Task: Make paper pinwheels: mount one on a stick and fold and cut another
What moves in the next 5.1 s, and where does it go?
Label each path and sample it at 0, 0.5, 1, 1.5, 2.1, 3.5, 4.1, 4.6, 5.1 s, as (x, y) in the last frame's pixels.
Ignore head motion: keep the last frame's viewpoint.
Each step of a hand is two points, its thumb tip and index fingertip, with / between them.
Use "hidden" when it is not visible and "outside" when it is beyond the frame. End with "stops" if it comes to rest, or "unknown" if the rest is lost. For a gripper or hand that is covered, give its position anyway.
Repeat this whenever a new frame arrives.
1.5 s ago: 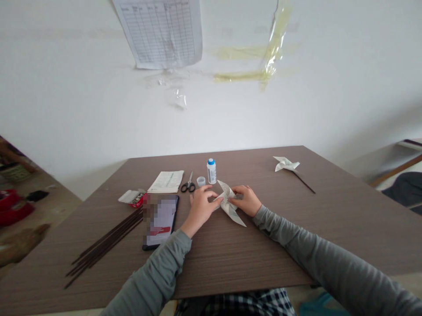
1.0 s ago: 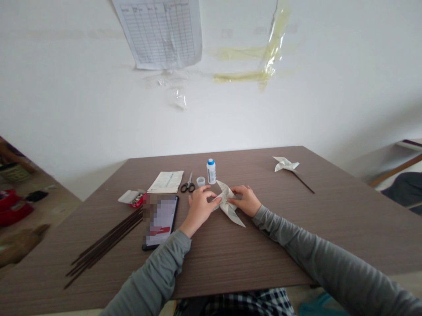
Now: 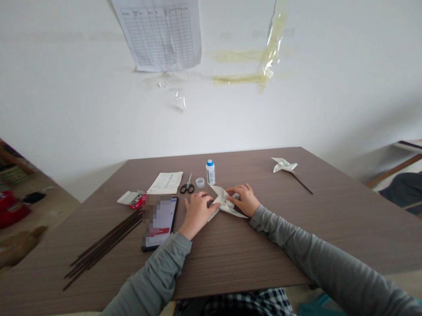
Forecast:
thin brown stick: hidden hidden hidden hidden (144, 215) (184, 195) (208, 205) stops
left hand: (215, 204)/(214, 203) (214, 218)/(212, 200) (212, 218)/(210, 204) (194, 214)/(197, 203) (138, 215)/(142, 218) (180, 199)/(184, 203) (201, 207)/(205, 212) stops
right hand: (227, 197)/(223, 193) (240, 196)/(235, 187) (242, 200)/(238, 190) (241, 200)/(238, 191) (242, 200)/(238, 191) (241, 201)/(238, 191) (242, 200)/(238, 191) (241, 200)/(237, 192) (229, 196)/(226, 190)

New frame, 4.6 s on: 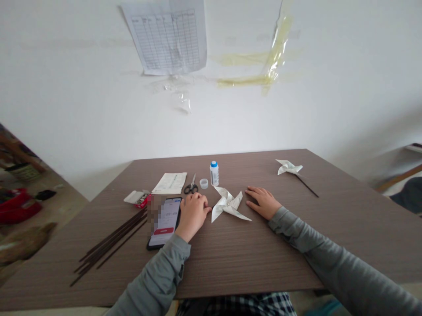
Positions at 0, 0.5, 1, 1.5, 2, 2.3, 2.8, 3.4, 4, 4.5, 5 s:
white folded paper pinwheel head: (228, 204) (228, 204) (228, 204) (232, 204) (237, 207) stops
thin brown stick: (212, 207) (211, 208) (212, 206) (211, 208) (212, 204) (213, 202) (218, 204) (220, 205) stops
left hand: (206, 209)/(208, 210) (204, 210)/(207, 211) (206, 209)/(208, 212) (207, 210)/(209, 213) (207, 205)/(211, 207) (208, 203)/(214, 204) (214, 204)/(221, 204) (216, 205)/(222, 205) (217, 205)/(223, 204) (216, 205)/(224, 204) (212, 209)/(221, 208)
right hand: (245, 201)/(241, 194) (233, 198)/(230, 192) (228, 203)/(228, 198) (231, 203)/(231, 200) (237, 202)/(234, 201) (238, 200)/(234, 203) (237, 199)/(233, 202) (236, 198)/(232, 198) (236, 198)/(232, 199) (236, 200)/(234, 200) (235, 202)/(236, 199)

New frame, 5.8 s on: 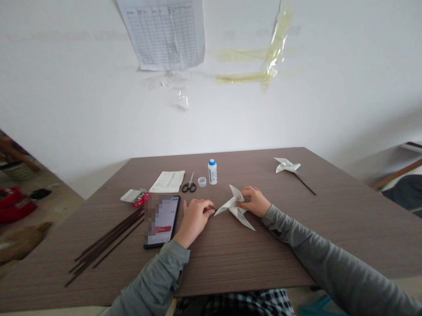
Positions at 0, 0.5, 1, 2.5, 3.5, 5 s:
left hand: (209, 211)/(215, 213) (210, 212)/(215, 211) (211, 212)/(218, 211) (211, 212)/(219, 211) (212, 212)/(219, 211) (215, 215)/(216, 204)

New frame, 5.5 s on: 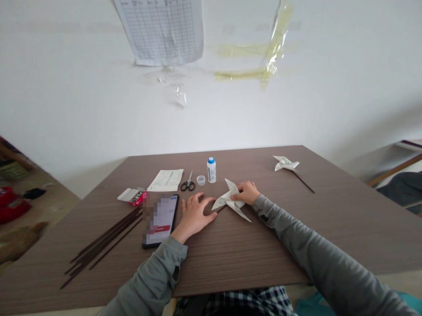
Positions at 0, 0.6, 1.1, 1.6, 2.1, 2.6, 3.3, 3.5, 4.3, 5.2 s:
white folded paper pinwheel head: (231, 198) (230, 198) (229, 199) (229, 198) (229, 197) (228, 197) (228, 194) (227, 193) (223, 187) (227, 182)
thin brown stick: (218, 211) (219, 212) (219, 213) (217, 213) (215, 215) (216, 216) (215, 216) (216, 215) (219, 216) (240, 192)
left hand: (214, 214)/(214, 201) (216, 215)/(214, 200) (217, 215)/(214, 200) (216, 216)/(215, 199) (216, 216)/(214, 195) (217, 216)/(214, 195) (216, 215)/(212, 193) (214, 212)/(211, 192) (213, 215)/(209, 192) (210, 210)/(206, 191)
right hand: (231, 198)/(232, 199) (232, 197)/(226, 193) (232, 198)/(225, 193) (229, 197)/(227, 193) (223, 198)/(230, 195) (229, 198)/(229, 188) (227, 195)/(229, 186) (227, 190)/(228, 185) (222, 209)/(217, 208) (243, 193)/(242, 196)

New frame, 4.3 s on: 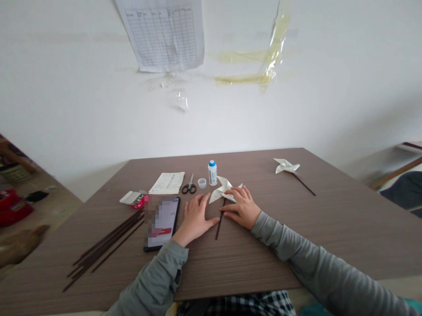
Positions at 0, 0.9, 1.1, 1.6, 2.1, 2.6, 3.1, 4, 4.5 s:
white folded paper pinwheel head: (225, 190) (228, 185) (229, 185) (241, 179) (246, 177) (255, 170) (260, 165) (261, 164) (267, 165)
thin brown stick: (220, 219) (241, 195) (242, 195) (251, 189) (258, 188) (265, 181) (269, 176) (270, 176) (274, 178)
right hand: (224, 212)/(218, 211) (244, 196)/(243, 199) (246, 195)/(244, 198) (255, 191)/(252, 194) (261, 189)/(260, 191) (267, 181)/(266, 184) (272, 176)/(270, 179) (272, 175)/(272, 178) (277, 181)/(276, 181)

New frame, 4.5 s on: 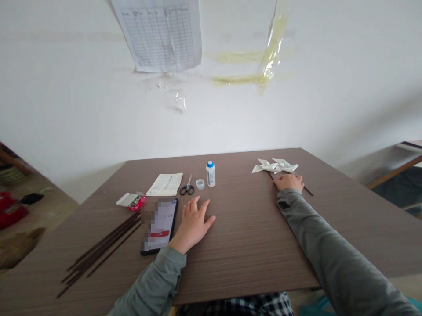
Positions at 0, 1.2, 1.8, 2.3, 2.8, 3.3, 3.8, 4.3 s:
white folded paper pinwheel head: (266, 166) (272, 166) stops
thin brown stick: (273, 178) (285, 179) (284, 177) (291, 184) stops
white paper pinwheel on a stick: (289, 169) (294, 170) (296, 169) stops
left hand: (211, 216)/(208, 202) (211, 216)/(208, 204) (209, 216)/(209, 203) (210, 216)/(210, 203) (209, 215)/(211, 199) (174, 187)/(176, 185) (174, 192)/(174, 191) (169, 189)/(173, 191)
right hand: (276, 181)/(275, 182) (288, 179)/(293, 177) (286, 174)/(291, 175) (228, 202)/(224, 190) (221, 211)/(217, 197) stops

